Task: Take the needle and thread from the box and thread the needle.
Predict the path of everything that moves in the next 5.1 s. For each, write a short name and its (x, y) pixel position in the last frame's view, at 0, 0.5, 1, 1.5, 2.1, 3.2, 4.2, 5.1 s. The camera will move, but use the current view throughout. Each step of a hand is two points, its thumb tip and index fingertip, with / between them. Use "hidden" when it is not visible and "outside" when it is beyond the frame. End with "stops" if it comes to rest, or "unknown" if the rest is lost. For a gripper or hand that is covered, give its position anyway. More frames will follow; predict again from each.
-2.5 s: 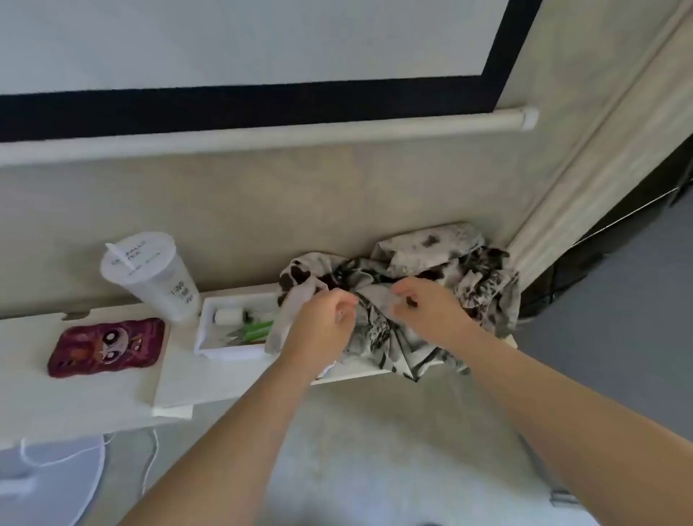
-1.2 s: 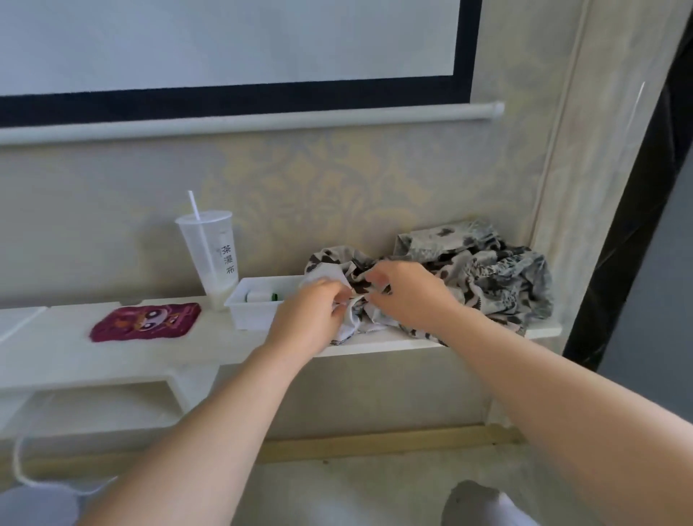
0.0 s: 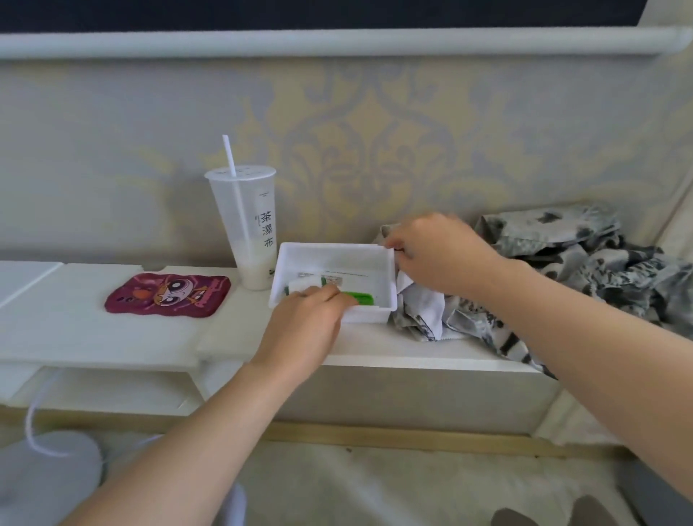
white plastic box: (334, 281) (318, 280) (326, 296) (349, 248) stops
spool of white thread: (305, 285) hidden hidden hidden (313, 257) (331, 272) (322, 261) hidden
sewing needle: (346, 274) hidden hidden hidden (342, 244) (350, 301) (376, 232) (376, 163)
length of white thread: hidden hidden hidden hidden hidden hidden (354, 255) (349, 206)
left hand: (323, 330)/(350, 310) (318, 342)/(346, 312) (332, 301)/(354, 288) (311, 288)/(317, 284) (323, 259)/(320, 247) (325, 258)/(341, 261) (318, 244)/(320, 247) (345, 182)/(351, 172)
right hand: (400, 246)/(385, 247) (365, 267)/(357, 272) (363, 277)/(366, 289) (354, 274)/(365, 271) (351, 272)/(354, 274) (350, 278)/(349, 274) (361, 256)/(374, 249) (357, 184)/(374, 177)

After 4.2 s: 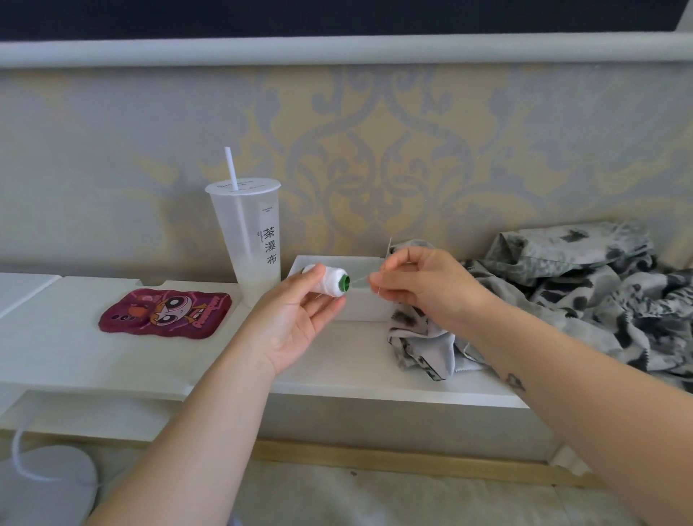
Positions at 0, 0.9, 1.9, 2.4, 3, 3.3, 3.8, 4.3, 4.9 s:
sewing needle: (388, 253) (388, 180) (385, 259) (388, 248) (334, 214) (360, 277) (368, 278) (369, 280) (356, 298)
length of white thread: (363, 277) (359, 226) (396, 280) (393, 253) (386, 258) (389, 273) (391, 282) (390, 282) (386, 290)
left hand: (324, 264)/(326, 267) (355, 199)/(361, 189) (400, 256)/(406, 258) (392, 244)/(402, 249) (339, 214)/(339, 202) (368, 243)/(379, 239) (388, 280)/(398, 268) (389, 280)/(398, 284) (365, 295)/(384, 287)
right hand: (370, 279)/(385, 272) (368, 202)/(386, 194) (381, 279)/(381, 283) (394, 247)/(386, 252) (397, 242)/(399, 248) (393, 272)/(391, 273) (392, 276)/(398, 256) (389, 281)/(390, 279) (386, 287)/(387, 296)

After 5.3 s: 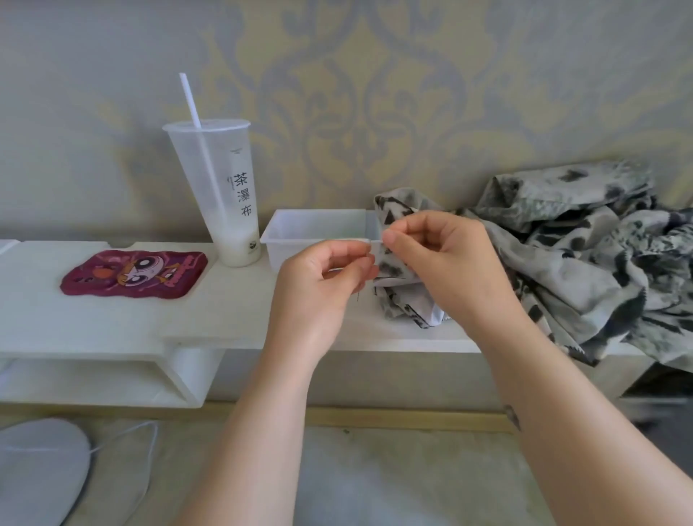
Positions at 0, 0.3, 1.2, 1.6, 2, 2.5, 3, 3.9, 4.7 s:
sewing needle: (349, 268) (354, 271) (349, 286) (352, 285) (353, 285) (370, 274) (371, 274) (371, 278) (322, 181)
length of white thread: (379, 241) (385, 232) (375, 266) (378, 267) (378, 267) (382, 264) (383, 266) (384, 273) (343, 172)
left hand: (370, 255)/(376, 243) (371, 255)/(376, 250) (373, 271)/(377, 265) (377, 272)/(381, 267) (378, 271)/(382, 267) (382, 270)/(388, 267) (378, 271)/(389, 268) (359, 271)/(369, 272) (313, 186)/(329, 177)
right hand: (385, 230)/(383, 239) (392, 216)/(390, 225) (379, 261)/(377, 269) (381, 261)/(379, 268) (381, 261)/(379, 268) (386, 261)/(383, 263) (391, 265)/(385, 264) (394, 258)/(392, 265) (398, 143)/(388, 140)

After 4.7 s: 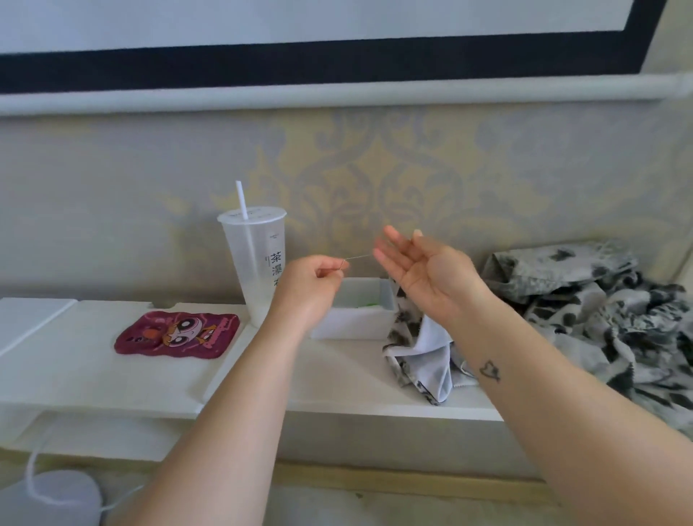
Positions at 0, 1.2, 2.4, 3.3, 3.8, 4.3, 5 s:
sewing needle: (344, 262) (239, 229) (164, 194) (222, 95) (172, 49) (132, 35) (290, 256)
length of white thread: (362, 256) (328, 224) (327, 222) (291, 207) (300, 164) (291, 203) (301, 368)
left hand: (337, 267)/(350, 259) (230, 206)/(226, 191) (125, 170)/(116, 151) (184, 55)/(185, 36) (116, 22)/outside (80, 1)/outside (279, 257)/(296, 255)
right hand: (407, 234)/(399, 234) (407, 238)/(409, 251) (510, 283)/(502, 292) (323, 303)/(320, 277) (371, 245)/(364, 269) (401, 332)/(394, 332) (359, 276)/(349, 281)

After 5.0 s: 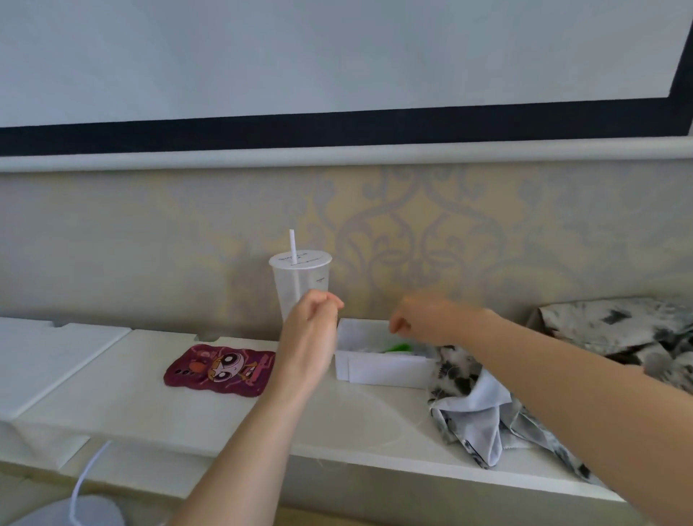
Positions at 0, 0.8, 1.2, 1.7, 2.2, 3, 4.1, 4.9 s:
sewing needle: (338, 304) (372, 330) (352, 349) (361, 352) (373, 295) (375, 280) (390, 279) (377, 388)
green thread snips: (396, 349) (387, 344) (417, 300) (432, 306) (416, 323) (409, 341) (412, 350) (412, 350)
length of white thread: (346, 418) (337, 430) (334, 445) (337, 453) (360, 338) (365, 327) (374, 315) (467, 319)
left hand: (327, 304)/(344, 303) (373, 333)/(357, 350) (356, 344)/(341, 363) (360, 353)/(359, 370) (365, 289)/(379, 301) (366, 274)/(379, 283) (379, 267)/(389, 283) (371, 376)/(362, 397)
right hand: (400, 322)/(388, 325) (400, 328)/(404, 331) (423, 304)/(424, 312) (440, 312)/(419, 306) (411, 328)/(419, 328) (412, 341)/(433, 342) (387, 315)/(379, 308) (500, 289)/(499, 294)

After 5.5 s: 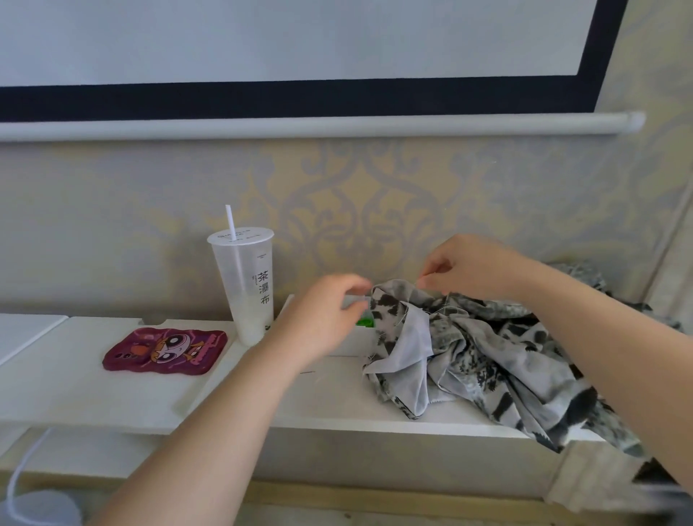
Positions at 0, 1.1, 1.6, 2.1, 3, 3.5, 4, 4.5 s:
length of white thread: (406, 289) (407, 283) (411, 284) (397, 291) (419, 277) (401, 355) (414, 362) (420, 380)
left hand: (366, 295)/(374, 277) (393, 291)/(390, 259) (411, 289)/(412, 279) (390, 272)/(397, 274) (400, 285)/(405, 289) (400, 353)/(413, 358) (415, 368)/(426, 368) (421, 389)/(430, 388)
right hand: (415, 279)/(417, 288) (410, 277)/(411, 280) (405, 283)/(405, 283) (435, 308)/(420, 309) (436, 274)/(441, 282) (403, 356)/(401, 364) (419, 370)/(414, 377) (414, 391)/(414, 395)

